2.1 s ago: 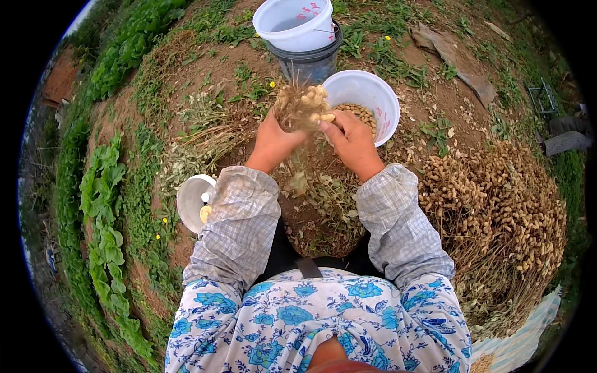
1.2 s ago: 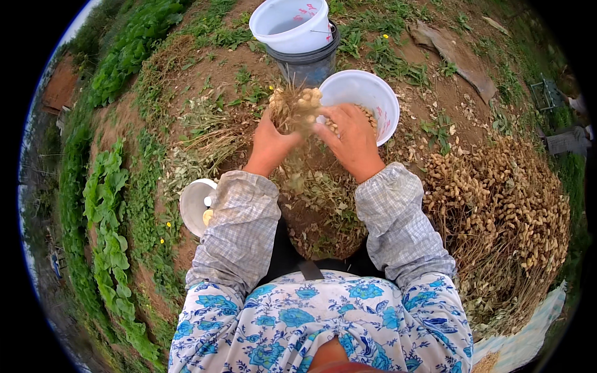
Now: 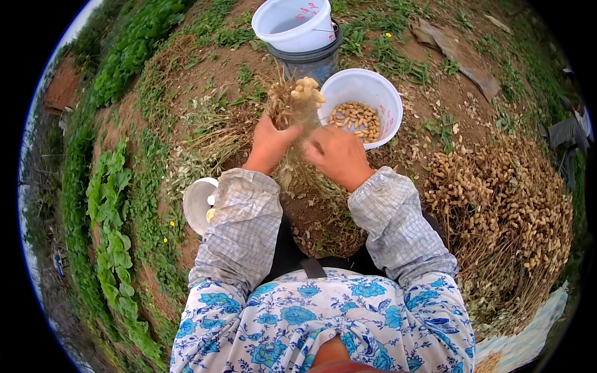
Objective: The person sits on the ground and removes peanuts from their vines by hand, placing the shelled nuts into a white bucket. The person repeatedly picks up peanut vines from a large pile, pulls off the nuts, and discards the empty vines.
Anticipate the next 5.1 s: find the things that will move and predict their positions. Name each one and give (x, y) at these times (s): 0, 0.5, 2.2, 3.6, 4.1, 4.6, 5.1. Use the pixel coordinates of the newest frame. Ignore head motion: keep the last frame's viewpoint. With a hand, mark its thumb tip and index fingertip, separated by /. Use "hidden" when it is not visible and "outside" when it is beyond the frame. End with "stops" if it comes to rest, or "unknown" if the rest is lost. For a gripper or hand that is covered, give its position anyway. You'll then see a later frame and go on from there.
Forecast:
peanut vine with tangled roots: (295, 112) (288, 110) (311, 120) (305, 118) (308, 122) (291, 117) (302, 121)
left hand: (301, 124)/(290, 105) (294, 122)/(275, 102) (305, 135)/(297, 107) (310, 136)/(293, 108) (304, 137)/(297, 110) (297, 129)/(281, 103) (302, 133)/(293, 104)
right hand: (307, 148)/(315, 145) (343, 120)/(350, 105) (330, 136)/(340, 127) (312, 136)/(325, 118) (324, 139)/(335, 133) (337, 127)/(348, 102) (314, 145)/(319, 152)

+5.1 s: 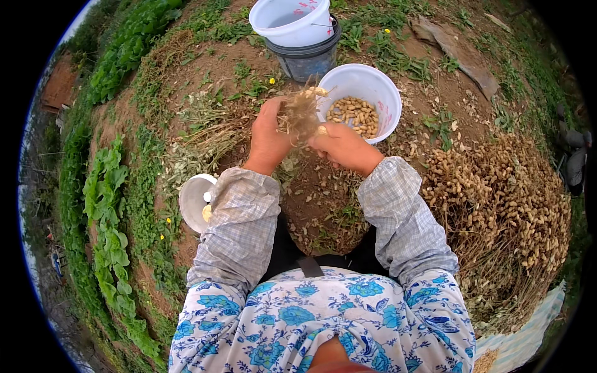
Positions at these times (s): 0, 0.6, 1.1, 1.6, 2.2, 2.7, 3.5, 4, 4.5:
peanut vine with tangled roots: (298, 116) (281, 109) (293, 113) (298, 119) (296, 111) (292, 112) (302, 115) (275, 106) (305, 116)
left hand: (299, 128)/(290, 99) (290, 120)/(273, 98) (297, 124)/(284, 99) (303, 136)/(291, 98) (316, 127)/(287, 95) (313, 128)/(291, 96) (315, 130)/(295, 98) (289, 113)/(265, 91) (316, 129)/(299, 100)
right hand: (311, 141)/(316, 147) (334, 119)/(345, 102) (309, 148)/(313, 148) (318, 138)/(321, 108) (315, 131)/(317, 118) (308, 142)/(308, 131) (319, 129)/(325, 123) (336, 119)/(340, 112) (311, 124)/(322, 107)

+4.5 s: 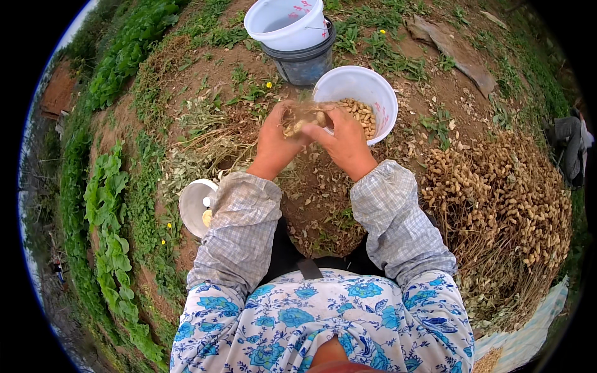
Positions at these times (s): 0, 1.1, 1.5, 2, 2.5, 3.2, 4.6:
peanut vine with tangled roots: (301, 119) (288, 119) (294, 120) (289, 114) (295, 118) (298, 126) (312, 124)
left hand: (313, 132)/(295, 103) (307, 135)/(290, 103) (313, 138)/(297, 107) (304, 128)/(282, 100) (308, 133)/(292, 104) (315, 149)/(308, 111) (325, 151)/(314, 109)
right hand: (307, 127)/(318, 110) (335, 121)/(339, 100) (314, 130)/(318, 120) (343, 115)/(350, 102) (306, 133)/(314, 129) (312, 124)/(317, 107) (350, 97)/(351, 90)

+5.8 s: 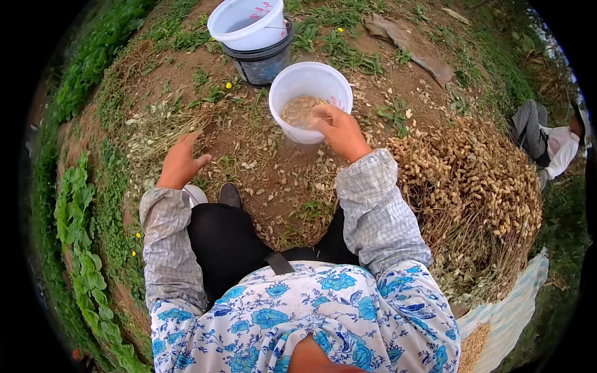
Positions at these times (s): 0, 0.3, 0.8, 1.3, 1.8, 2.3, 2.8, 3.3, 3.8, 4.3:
long-stemmed bunch of peanut vines: hidden hidden hidden hidden hidden (502, 242) (466, 240) (447, 227) stops
leafy bunch of peanut vines: hidden hidden hidden hidden hidden hidden hidden hidden (519, 241) (551, 212)
left hand: (206, 158)/(200, 130) (225, 185)/(226, 156) (231, 199)/(232, 175) (230, 199)/(231, 178) (229, 199)/(230, 181) (235, 198)/(235, 179) (238, 195)/(239, 176) (229, 199)/(229, 181) (235, 201)/(233, 182) (254, 193)/(254, 175)
right hand: (315, 121)/(317, 113) (381, 159)/(381, 150) (445, 227)/(450, 227) (438, 228)/(446, 224) (497, 241)/(507, 241) (501, 251)/(505, 250) (464, 256)/(472, 248) (507, 241)/(510, 241) (503, 255)/(516, 251) (543, 221)/(560, 218)

